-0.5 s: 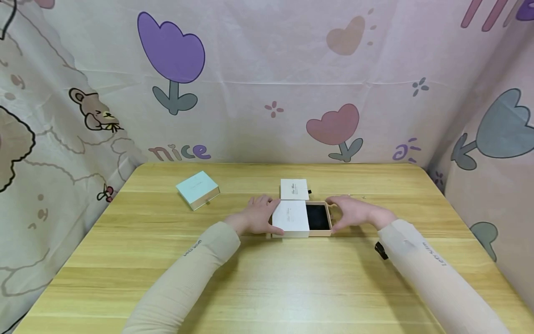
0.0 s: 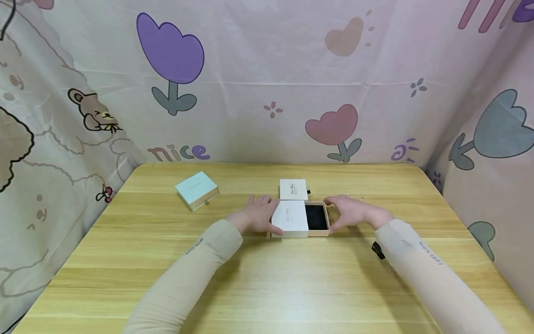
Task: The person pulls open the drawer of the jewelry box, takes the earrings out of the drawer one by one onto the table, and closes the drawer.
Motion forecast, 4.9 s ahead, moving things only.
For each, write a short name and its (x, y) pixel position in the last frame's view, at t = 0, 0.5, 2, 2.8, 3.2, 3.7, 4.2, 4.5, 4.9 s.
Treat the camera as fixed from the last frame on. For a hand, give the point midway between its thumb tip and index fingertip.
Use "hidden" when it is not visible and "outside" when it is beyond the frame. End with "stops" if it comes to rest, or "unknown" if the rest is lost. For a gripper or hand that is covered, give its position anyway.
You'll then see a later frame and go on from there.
larger white jewelry box: (291, 218) (291, 219) (290, 219) (290, 219) (290, 219) (291, 221) (291, 220) (293, 216) (295, 206)
right hand: (323, 217) (319, 216) (300, 221) (296, 226) (295, 224) (297, 225) (297, 225) (299, 222) (301, 212)

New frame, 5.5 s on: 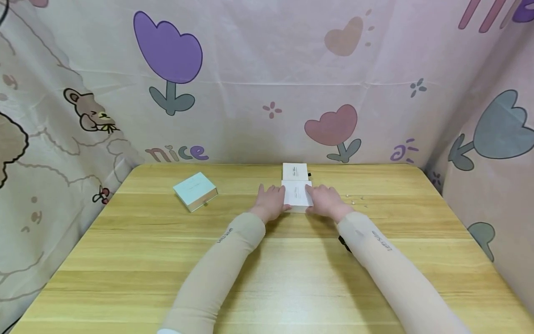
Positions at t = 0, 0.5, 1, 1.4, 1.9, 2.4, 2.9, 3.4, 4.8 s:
mint green jewelry box: (195, 191) (195, 191) (195, 191) (201, 194) (213, 203) (228, 208) (239, 216) (262, 225) (281, 225)
left hand: (283, 198) (273, 190) (209, 189) (213, 198) (223, 213) (224, 212) (233, 215) (255, 235) (270, 224)
right hand: (302, 199) (299, 194) (306, 195) (312, 203) (314, 205) (319, 206) (315, 207) (315, 206) (297, 228)

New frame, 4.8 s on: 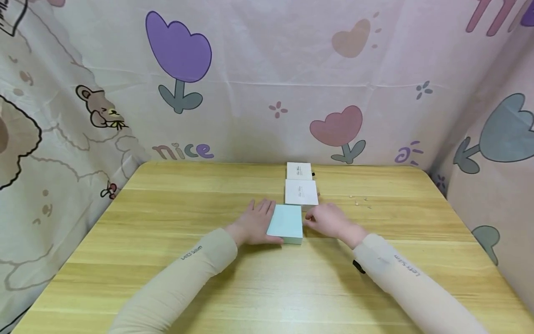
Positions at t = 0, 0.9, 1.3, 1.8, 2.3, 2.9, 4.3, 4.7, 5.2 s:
pearl earring: hidden hidden hidden (305, 218) (305, 218) (305, 218) (307, 216) (325, 191) (338, 196)
right hand: (301, 227) (303, 226) (310, 225) (317, 225) (322, 226) (319, 216) (310, 216) (325, 190) (336, 196)

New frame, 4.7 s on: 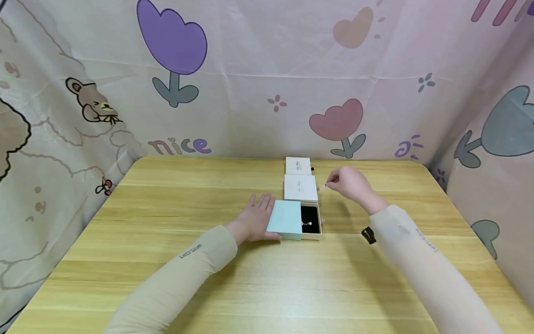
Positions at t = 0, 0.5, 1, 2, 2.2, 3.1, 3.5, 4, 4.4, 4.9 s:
pearl earring: (325, 187) (338, 192) stops
pearl earring: (308, 224) (308, 224) (308, 224) (308, 224) (308, 224) (306, 223) (311, 209) (336, 195) (337, 199) (339, 200)
right hand: (324, 186) (336, 192) (339, 193) (314, 206) (308, 219) (306, 227) (311, 209) (334, 196) (336, 199) (340, 201)

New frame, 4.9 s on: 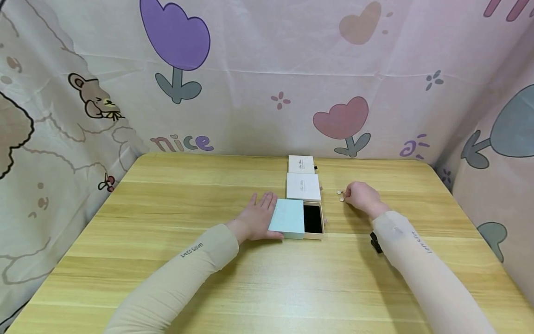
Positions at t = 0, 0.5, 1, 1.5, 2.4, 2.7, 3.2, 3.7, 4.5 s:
mint green jewelry box: (287, 218) (287, 218) (287, 218) (288, 220) (287, 221) (287, 221) (287, 221) (287, 221) (258, 214)
right hand: (343, 201) (344, 198) (328, 208) (317, 220) (306, 220) (303, 221) (299, 223) (297, 224) (311, 221)

